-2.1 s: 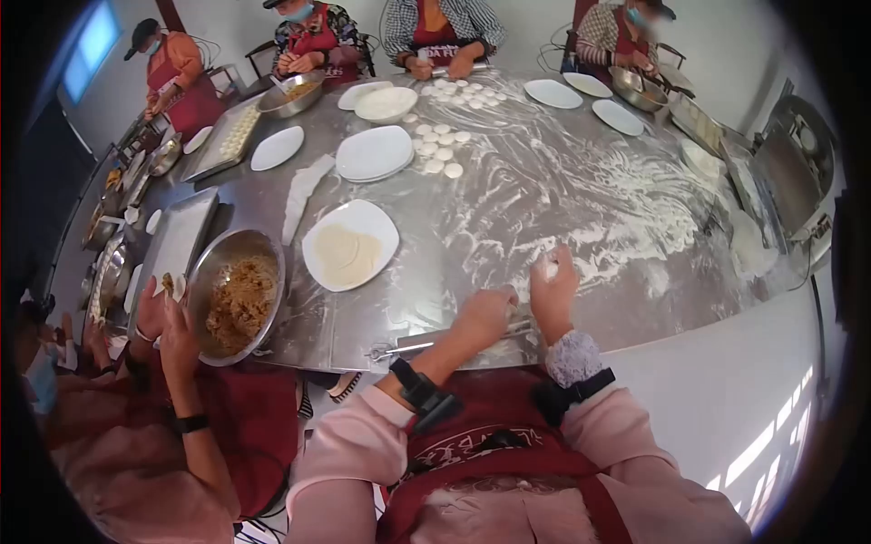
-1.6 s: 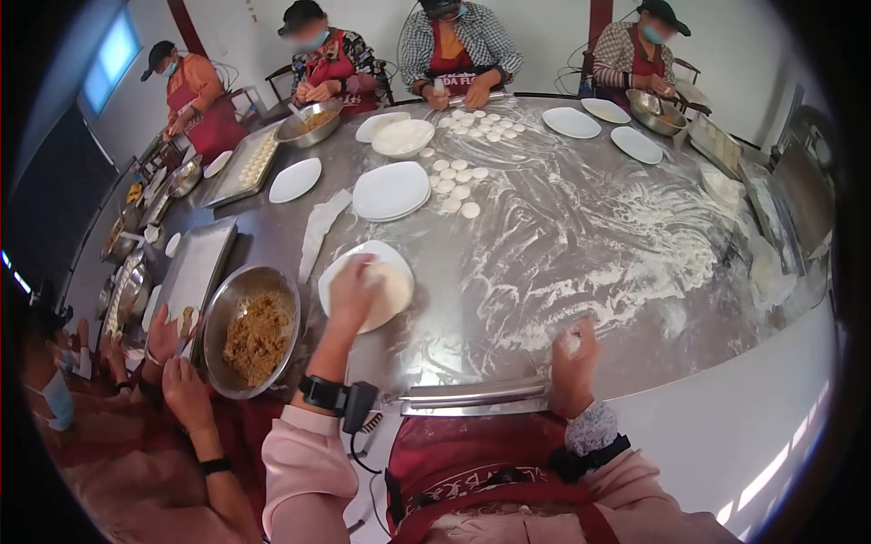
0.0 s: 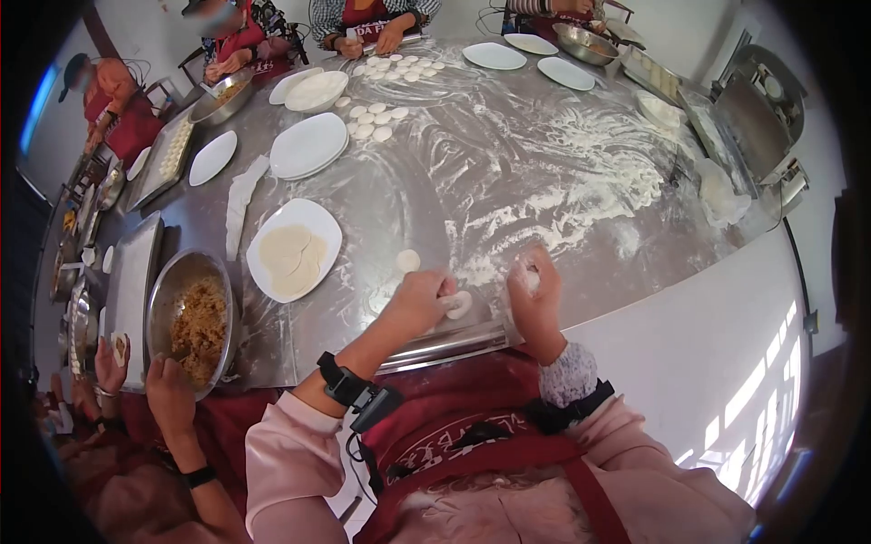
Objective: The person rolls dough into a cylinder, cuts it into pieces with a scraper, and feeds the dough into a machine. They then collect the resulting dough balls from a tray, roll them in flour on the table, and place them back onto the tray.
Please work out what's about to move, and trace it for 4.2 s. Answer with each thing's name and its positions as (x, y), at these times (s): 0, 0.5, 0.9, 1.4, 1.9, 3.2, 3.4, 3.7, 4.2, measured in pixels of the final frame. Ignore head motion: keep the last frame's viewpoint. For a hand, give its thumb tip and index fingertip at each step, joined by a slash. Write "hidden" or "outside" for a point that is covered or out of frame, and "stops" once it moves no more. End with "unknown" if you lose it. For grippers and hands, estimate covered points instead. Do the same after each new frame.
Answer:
steel rolling pin with white handle: (444, 344) (448, 329) (428, 319) (441, 322) (443, 337) (442, 331) (440, 335) (440, 342) (439, 348)
left hand: (451, 302)/(445, 293) (471, 301)/(468, 294) (460, 276)/(459, 263) (452, 284)/(454, 279) (455, 295)/(454, 289) (462, 293)/(465, 289) (457, 291)/(460, 288) stops
right hand: (513, 268)/(517, 268) (502, 257)/(510, 251) (480, 224)/(490, 219) (492, 239)/(499, 232) (503, 259)/(511, 252) (498, 251)/(508, 243) (503, 253)/(510, 248) (505, 264)/(513, 260) (514, 275)/(522, 273)

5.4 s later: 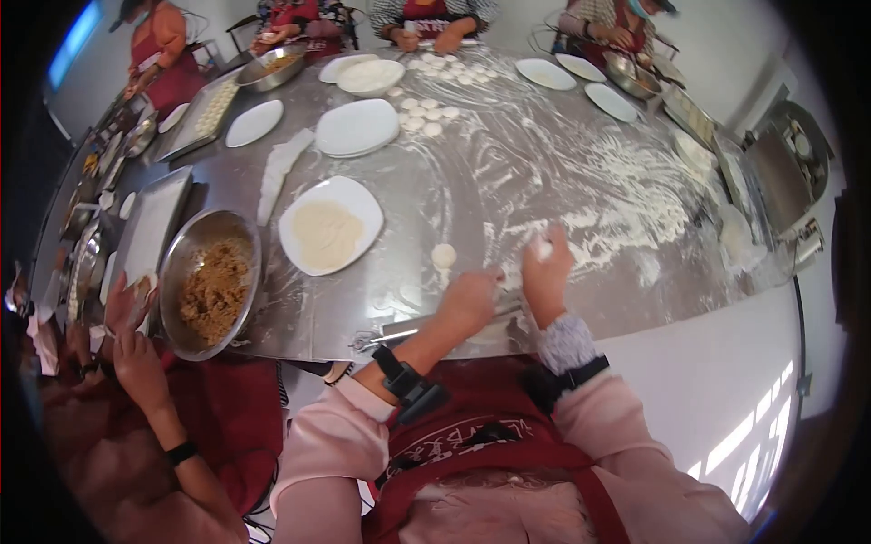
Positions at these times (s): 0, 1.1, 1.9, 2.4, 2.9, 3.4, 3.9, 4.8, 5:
steel rolling pin with white handle: (449, 320) (457, 337) (463, 311) (466, 316) (471, 323) (467, 335) (467, 337) (466, 341) (446, 315)
small dough piece: (495, 305) (327, 230) stops
small dough piece: (444, 254) (446, 259) (493, 287) (494, 292) (496, 300) (493, 310) stops
left hand: (494, 292)/(495, 284) (447, 258)/(457, 241) (496, 283)/(492, 276) (492, 276)/(487, 269) (490, 287)/(487, 282) (486, 291)/(483, 287) (484, 293)/(486, 288) (486, 289)/(488, 286) (497, 284)/(500, 278)
right hand: (532, 242)/(542, 236) (546, 271)/(550, 272) (524, 228)/(532, 228) (527, 239)/(536, 235) (537, 261)/(544, 255) (542, 269)/(550, 267) (544, 277)/(552, 276) (545, 280)/(553, 281) (523, 229)/(535, 226)

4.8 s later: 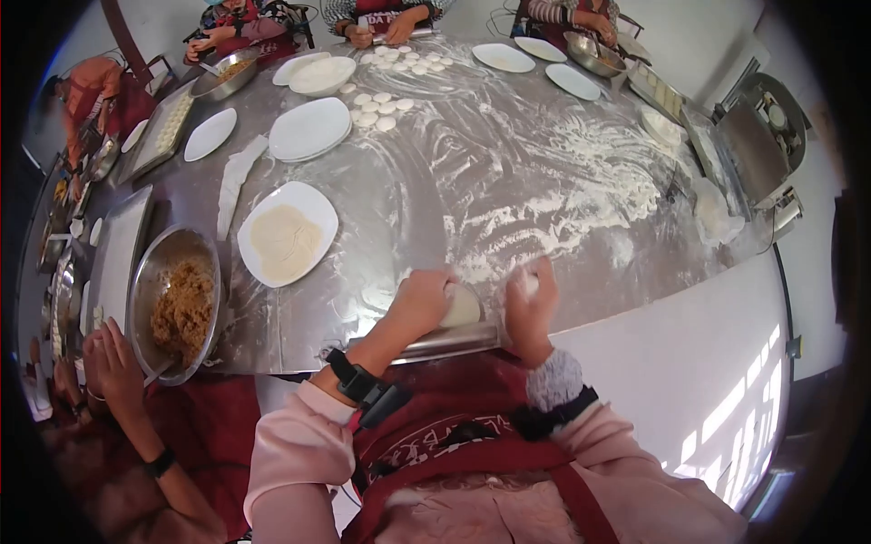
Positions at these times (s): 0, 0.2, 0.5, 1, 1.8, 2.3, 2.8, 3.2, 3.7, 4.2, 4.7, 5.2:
steel rolling pin with white handle: (433, 341) (410, 317) (434, 333) (434, 333) (427, 337) (426, 337) (420, 333) (453, 312) (460, 312) (437, 332) (436, 326) (433, 339)
small dough piece: (460, 305) (463, 311) (461, 304) (463, 302) (463, 303) (426, 289) (282, 236) stops
small dough piece: hidden hidden hidden hidden hidden hidden hidden hidden (425, 176) (444, 291) (462, 299) (457, 309)
left hand: (449, 286)/(452, 282) (460, 279)/(463, 273) (450, 290)/(451, 286) (452, 290)/(453, 286) (450, 294)/(453, 286) (420, 277)/(419, 263) (335, 187)/(333, 165) (391, 139)/(387, 123) (421, 183)/(425, 175) (437, 287)/(436, 277) (460, 295)/(458, 291) (450, 292)/(446, 283)
right hand: (509, 272)/(519, 272) (482, 221)/(495, 216) (504, 261)/(511, 257) (503, 260)/(513, 256) (507, 263)/(515, 256) (512, 267)/(517, 262) (503, 261)/(508, 260) (499, 261)/(509, 259) (499, 258)/(507, 258) (509, 262)/(516, 263) (500, 252)/(508, 249) (507, 259)/(513, 257)

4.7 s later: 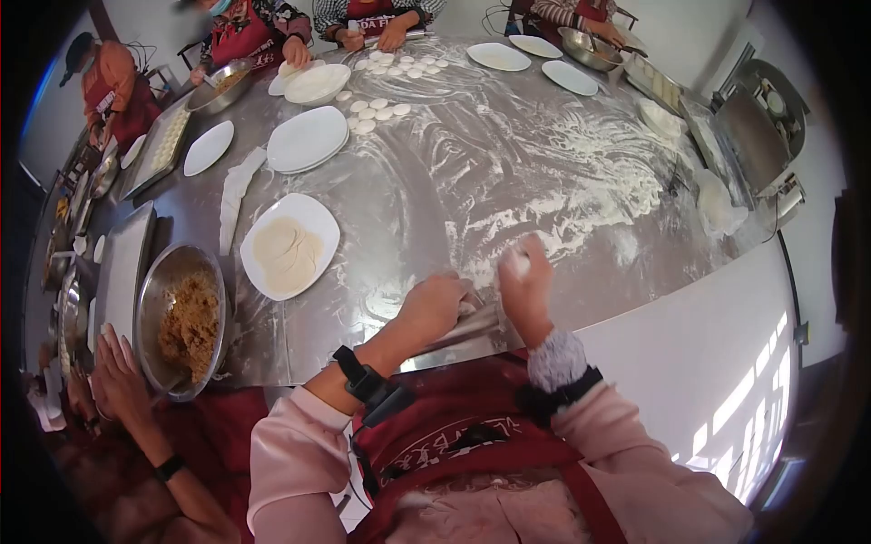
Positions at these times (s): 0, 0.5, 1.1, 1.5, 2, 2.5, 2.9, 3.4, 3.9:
steel rolling pin with white handle: (441, 335) (439, 347) (435, 328) (440, 337) (432, 328) (420, 325) (433, 328) (412, 339) (440, 318)
left hand: (464, 302)/(462, 298) (454, 299)/(450, 290) (462, 296)/(460, 290) (458, 298)/(457, 292) (468, 290)/(468, 283) (468, 284)/(471, 276) (459, 294)/(463, 286) (461, 295)/(464, 277) (460, 288)/(463, 287)
right hand: (502, 258)/(510, 255) (510, 264)/(516, 262) (490, 242)/(500, 234) (501, 259)/(509, 255) (493, 241)/(503, 238) (489, 236)/(499, 231) (493, 243)/(505, 239) (487, 234)/(499, 225) (508, 233)/(516, 219)

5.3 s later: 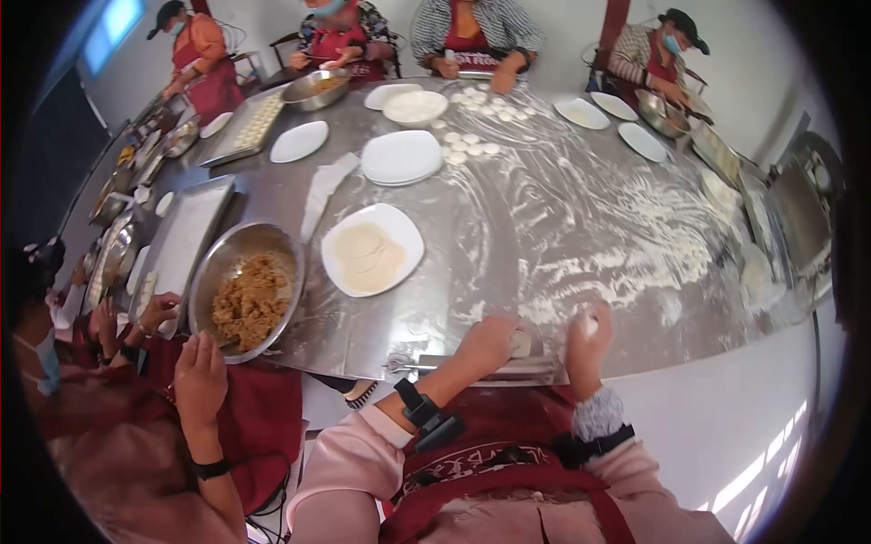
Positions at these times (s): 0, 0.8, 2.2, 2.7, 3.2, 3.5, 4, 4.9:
steel rolling pin with white handle: (487, 366) (469, 337) hidden hidden (534, 277) stops
left hand: (518, 342)/(516, 329) (497, 341)/(496, 312) unknown
right hand: (577, 316)/(582, 316) (578, 354)/(588, 326) unknown

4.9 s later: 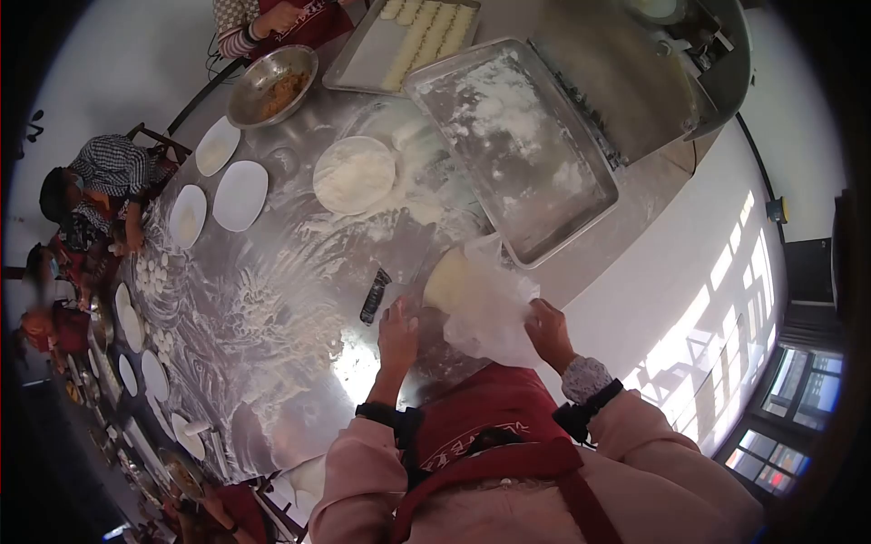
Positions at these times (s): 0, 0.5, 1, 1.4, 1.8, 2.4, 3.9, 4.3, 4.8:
clear plastic bag: (490, 306) (614, 294) (658, 218) (649, 199) (648, 178) (655, 174) stops
large dough lump: (446, 280) (459, 273) (457, 312) (464, 310) (478, 310) (463, 304) (443, 303) (473, 337) (445, 350)
left hand: (416, 321)/(404, 297) (473, 299)/(457, 256) (458, 327)/(445, 293) (497, 326)/(459, 306) (490, 314)/(455, 307) (466, 319)/(444, 304) (436, 318)/(419, 312) (483, 348)/(453, 340) (450, 366)/(417, 354)
right hand: (529, 318)/(529, 307) (644, 304)/(640, 303) (679, 230)/(684, 231) (664, 192)/(668, 183) (655, 159)/(655, 153) (561, 260)/(545, 253) (451, 291)/(432, 279) (488, 335)/(463, 327) (455, 348)/(418, 335)

